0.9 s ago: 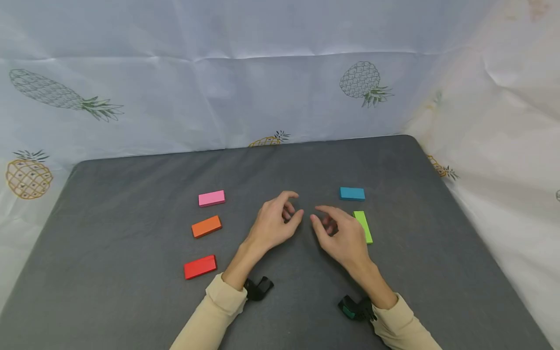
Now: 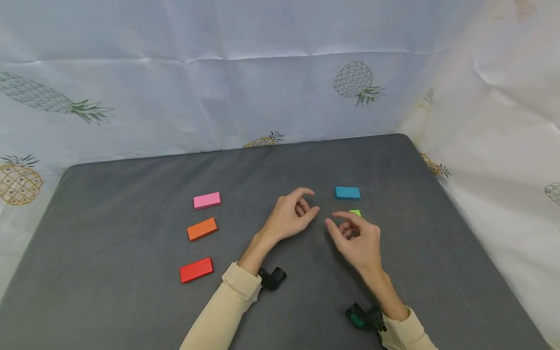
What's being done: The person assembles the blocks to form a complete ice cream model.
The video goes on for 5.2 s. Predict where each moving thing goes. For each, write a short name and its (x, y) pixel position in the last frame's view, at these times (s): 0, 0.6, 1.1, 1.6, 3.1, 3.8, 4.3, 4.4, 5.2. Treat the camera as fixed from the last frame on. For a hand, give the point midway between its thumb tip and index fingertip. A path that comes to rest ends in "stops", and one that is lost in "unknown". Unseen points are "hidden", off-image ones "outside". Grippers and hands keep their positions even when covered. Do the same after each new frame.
left hand: (317, 204) (336, 197) (343, 193) (344, 191) (345, 191) (344, 191) (345, 191) (345, 192) (342, 195)
right hand: (329, 221) (346, 223) (356, 222) (359, 222) (359, 224) (360, 228) (360, 229) (360, 230) (355, 229)

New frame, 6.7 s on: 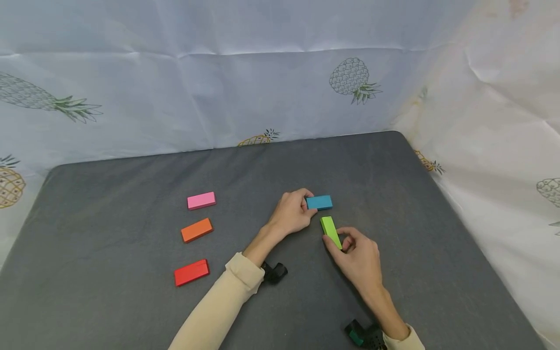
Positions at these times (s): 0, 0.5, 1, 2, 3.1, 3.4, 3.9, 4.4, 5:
blue block: (319, 202) (314, 208) (310, 211) (303, 218) (299, 223) stops
lime green block: (332, 232) (326, 235) (319, 239) (314, 245) (309, 248) stops
left hand: (317, 203) (311, 209) (306, 213) (300, 221) (296, 226) stops
right hand: (330, 238) (325, 242) (318, 245) (312, 253) (307, 255) (306, 254) (304, 252) stops

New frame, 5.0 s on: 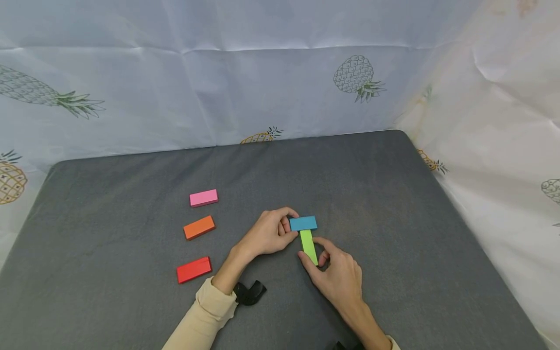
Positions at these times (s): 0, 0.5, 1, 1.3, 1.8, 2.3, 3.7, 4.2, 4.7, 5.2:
left hand: (299, 229) (299, 229) (299, 229) (299, 229) (299, 228) (299, 229) (297, 225) (284, 247) (255, 265) (224, 273)

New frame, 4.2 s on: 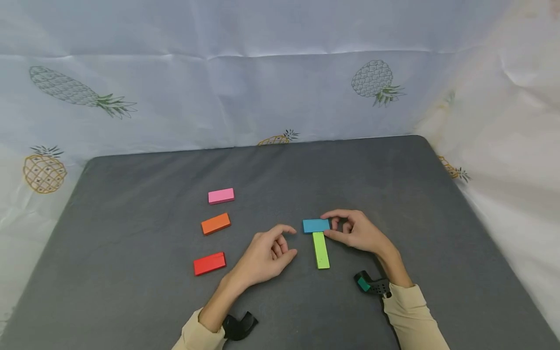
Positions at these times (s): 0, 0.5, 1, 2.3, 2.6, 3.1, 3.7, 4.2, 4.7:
red block: (210, 263) (210, 263) (210, 263) (210, 263) (210, 263) (209, 262) (214, 249) (227, 235) (259, 223)
left hand: (296, 246) (268, 262) (238, 268) (201, 269) (203, 270) (202, 272) (208, 258) (220, 244) (253, 232)

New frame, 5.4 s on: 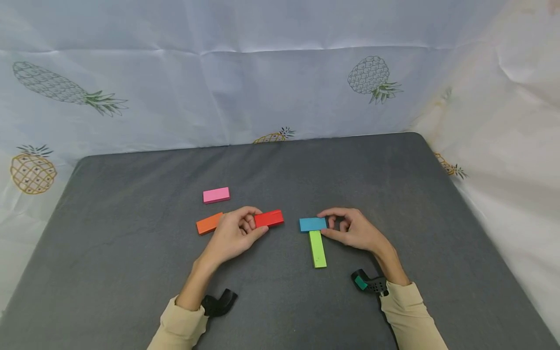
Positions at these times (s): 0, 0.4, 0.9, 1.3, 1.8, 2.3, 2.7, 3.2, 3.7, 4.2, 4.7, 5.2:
red block: (269, 219) (277, 215) (283, 212) (285, 213) (292, 212) (297, 212) (298, 212) (299, 212) (304, 212) (305, 211) stops
left hand: (264, 225) (272, 221) (277, 218) (281, 217) (288, 217) (293, 217) (292, 216) (290, 215) (295, 215) stops

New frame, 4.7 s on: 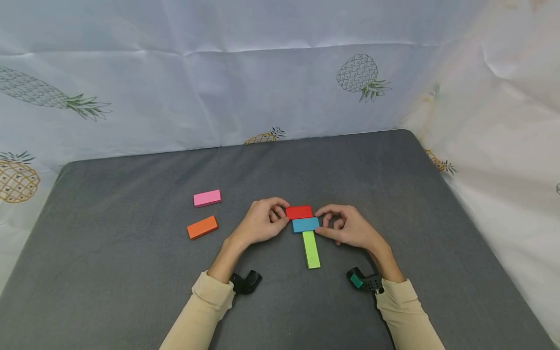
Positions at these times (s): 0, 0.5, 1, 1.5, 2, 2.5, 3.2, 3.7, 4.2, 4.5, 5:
left hand: (289, 215) (290, 214) (292, 215) (292, 214) (293, 214) (293, 214) (293, 214) (293, 214) (292, 214) (284, 211) (270, 214)
right hand: (317, 228) (318, 226) (319, 227) (319, 227) (319, 227) (319, 227) (316, 215) stops

